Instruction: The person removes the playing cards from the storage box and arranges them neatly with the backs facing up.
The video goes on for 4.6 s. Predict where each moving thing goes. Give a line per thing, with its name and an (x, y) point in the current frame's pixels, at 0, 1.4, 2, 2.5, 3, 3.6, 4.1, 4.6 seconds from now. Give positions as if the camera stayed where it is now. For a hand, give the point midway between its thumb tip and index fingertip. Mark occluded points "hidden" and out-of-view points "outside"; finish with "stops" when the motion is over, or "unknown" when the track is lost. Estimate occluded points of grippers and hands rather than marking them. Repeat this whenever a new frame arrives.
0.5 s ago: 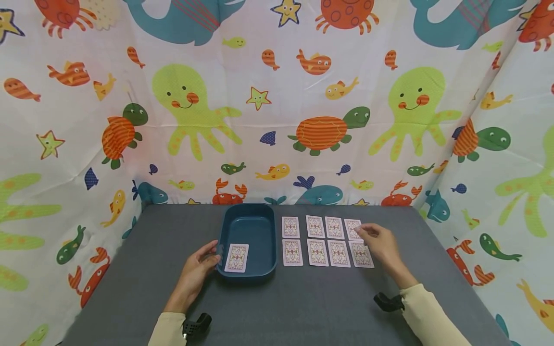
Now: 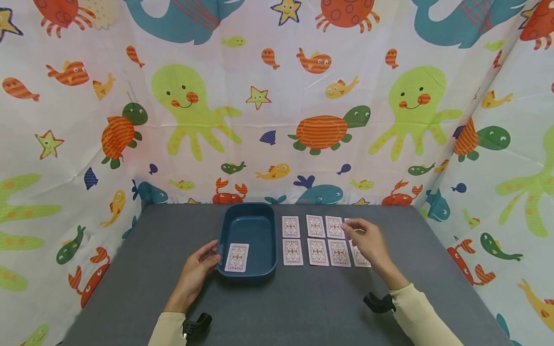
right hand: (344, 224) (282, 237) (263, 236) (249, 234) (241, 238) (242, 242) (244, 246) (245, 251)

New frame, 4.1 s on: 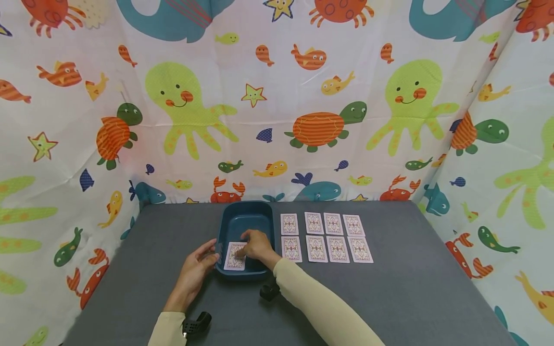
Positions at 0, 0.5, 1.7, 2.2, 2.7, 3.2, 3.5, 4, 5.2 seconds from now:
pink-backed playing card: (235, 256) (235, 256) (234, 245) (233, 239) (243, 239) (260, 242) (274, 247) (290, 255) (295, 278)
right hand: (242, 245) (244, 249) (244, 232) (245, 225) (254, 224) (273, 228) (285, 232) (301, 239) (302, 261)

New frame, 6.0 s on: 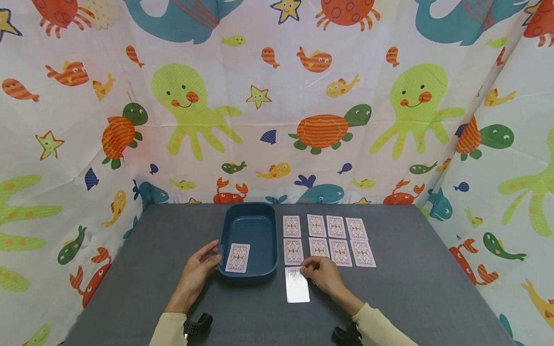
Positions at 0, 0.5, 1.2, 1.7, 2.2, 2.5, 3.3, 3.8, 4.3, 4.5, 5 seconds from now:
right hand: (303, 269) (303, 269) (309, 256) (303, 241) (289, 228) (278, 227) (250, 231) (243, 236) (243, 244) (243, 244) (246, 249)

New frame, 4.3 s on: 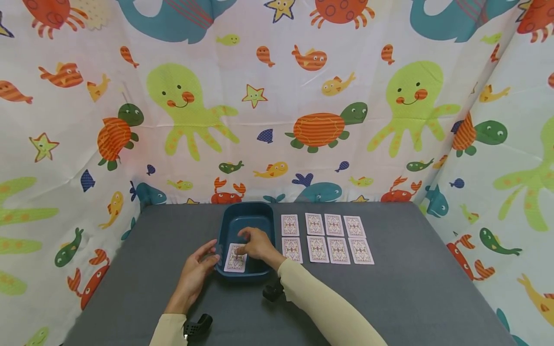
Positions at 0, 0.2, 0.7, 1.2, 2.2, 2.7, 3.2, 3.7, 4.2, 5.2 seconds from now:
pink-backed playing card: (235, 258) (235, 258) (235, 257) (235, 255) (235, 238) (238, 236) (248, 241) (263, 246) (289, 249) (312, 259)
right hand: (241, 243) (241, 244) (244, 248) (244, 248) (245, 224) (248, 221) (258, 224) (274, 229) (297, 233) (318, 243)

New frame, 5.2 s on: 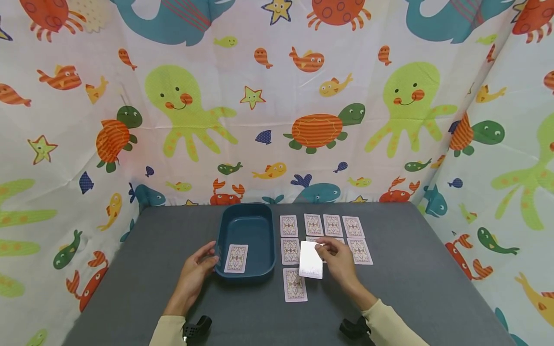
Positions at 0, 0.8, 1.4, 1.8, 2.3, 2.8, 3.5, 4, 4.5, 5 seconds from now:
pink-backed playing card: (311, 259) (318, 275) stops
right hand: (317, 243) (324, 259) (325, 263) (326, 261) (327, 246) (317, 238) (301, 237) (283, 234) (262, 234) (245, 233)

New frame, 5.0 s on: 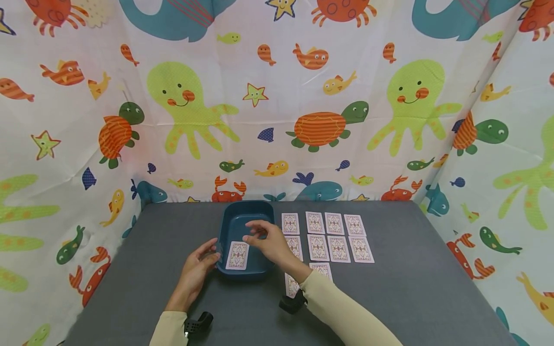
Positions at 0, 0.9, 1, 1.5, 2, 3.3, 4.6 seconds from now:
pink-backed playing card: (237, 256) (237, 256) (237, 256) (237, 256) (237, 256) (237, 253) (240, 239)
right hand: (247, 231) (237, 236) (237, 237) (240, 241) (243, 245) (243, 243) (251, 224)

